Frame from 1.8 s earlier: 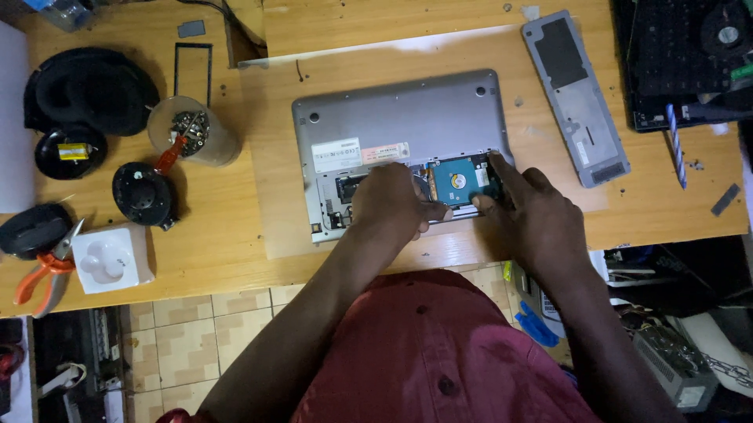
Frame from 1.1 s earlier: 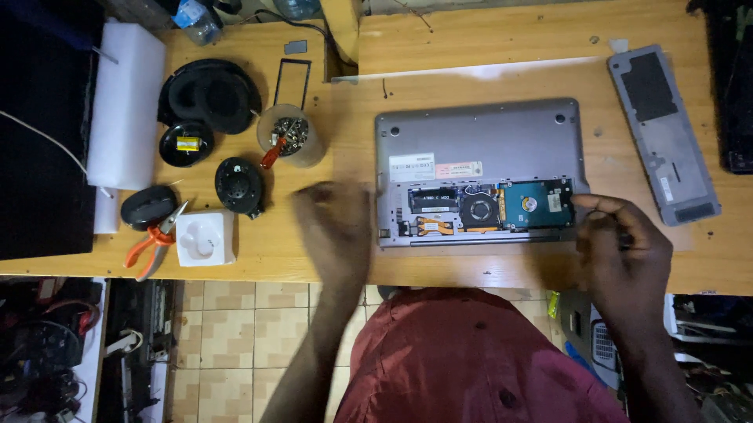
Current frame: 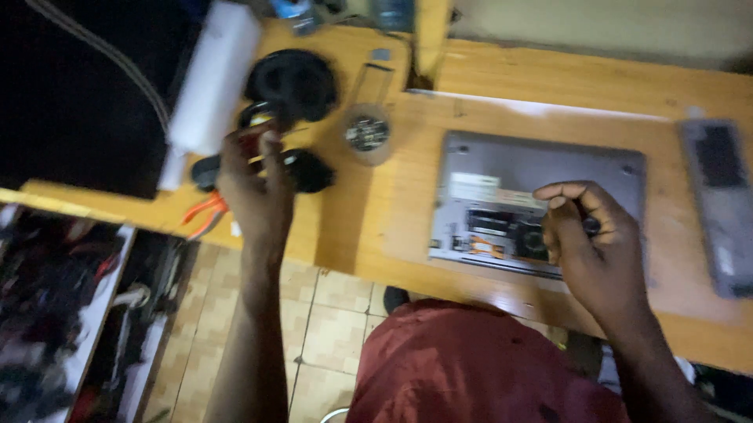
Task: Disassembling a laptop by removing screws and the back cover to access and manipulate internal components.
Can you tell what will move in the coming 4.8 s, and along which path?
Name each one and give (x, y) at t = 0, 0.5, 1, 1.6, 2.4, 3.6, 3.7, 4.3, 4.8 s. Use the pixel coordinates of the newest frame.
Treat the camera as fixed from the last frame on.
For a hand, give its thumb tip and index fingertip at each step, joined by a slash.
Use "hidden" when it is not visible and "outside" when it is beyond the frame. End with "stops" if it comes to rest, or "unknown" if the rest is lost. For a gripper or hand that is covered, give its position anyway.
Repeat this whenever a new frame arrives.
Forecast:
clear plastic cup of screws: (368, 134) (368, 134) (368, 134) (368, 134) (405, 196) (404, 209) stops
yellow screwdriver with black cap: (589, 226) (260, 175) (211, 115) (325, 89) (498, 197) (423, 209) (426, 209) (456, 192) (428, 190)
small red-handled screwdriver: (252, 140) (183, 144) (165, 82) (174, 94) (174, 94) hidden hidden hidden hidden
left hand: (266, 136)/(267, 132) (196, 140)/(193, 140) (173, 92)/(165, 90) (319, 142)/(279, 103) (429, 216)/(384, 170) (422, 224)/(387, 183) stops
right hand: (560, 199)/(539, 198) (248, 135)/(264, 164) (188, 90)/(219, 115) (323, 74)/(321, 81) (496, 196)/(492, 188) (423, 210)/(421, 201) (428, 207)/(423, 201) (461, 183)/(458, 181) (430, 193)/(425, 182)

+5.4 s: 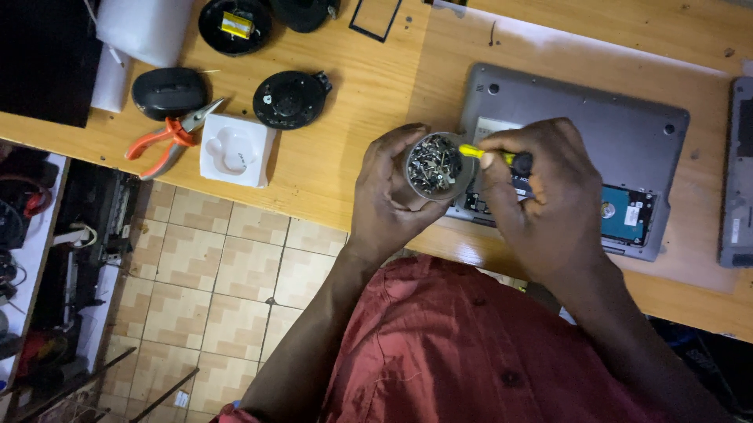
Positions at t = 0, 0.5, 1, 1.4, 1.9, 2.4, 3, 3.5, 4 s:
yellow screwdriver with black cap: (488, 155) (481, 172) (469, 182) (482, 172) (495, 163) (488, 172) (485, 161) (483, 169) (523, 165)
right hand: (491, 156)/(485, 148) (492, 165)/(475, 164) (474, 176)/(466, 173) (490, 161)/(483, 165) (505, 152)/(499, 154) (494, 160)/(489, 161) (490, 159)/(482, 154) (488, 166)/(480, 159) (547, 151)/(529, 156)

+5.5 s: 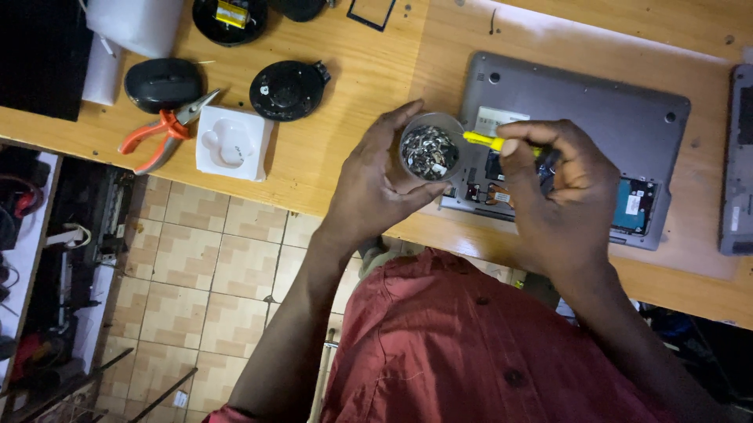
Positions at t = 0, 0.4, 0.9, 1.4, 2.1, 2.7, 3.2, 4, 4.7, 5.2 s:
yellow screwdriver with black cap: (504, 145) (469, 142) (476, 146) (481, 147) (507, 150) (468, 132) (466, 133) (543, 132) (641, 208) (683, 257)
left hand: (445, 187)/(417, 105) (446, 183)/(417, 118) (448, 183)/(365, 93) (418, 157)/(414, 132) (421, 159)/(425, 164) (436, 179)/(388, 101) (437, 180)/(387, 101) (456, 149)/(458, 115) (552, 189)/(556, 188) (611, 242)/(624, 206)
right hand: (511, 137)/(504, 134) (476, 140)/(466, 132) (489, 132)/(477, 134) (493, 130)/(483, 138) (527, 123)/(512, 138) (479, 122)/(473, 122) (475, 122)/(469, 123) (572, 110)/(565, 121) (671, 201)/(643, 197) (698, 253)/(683, 249)

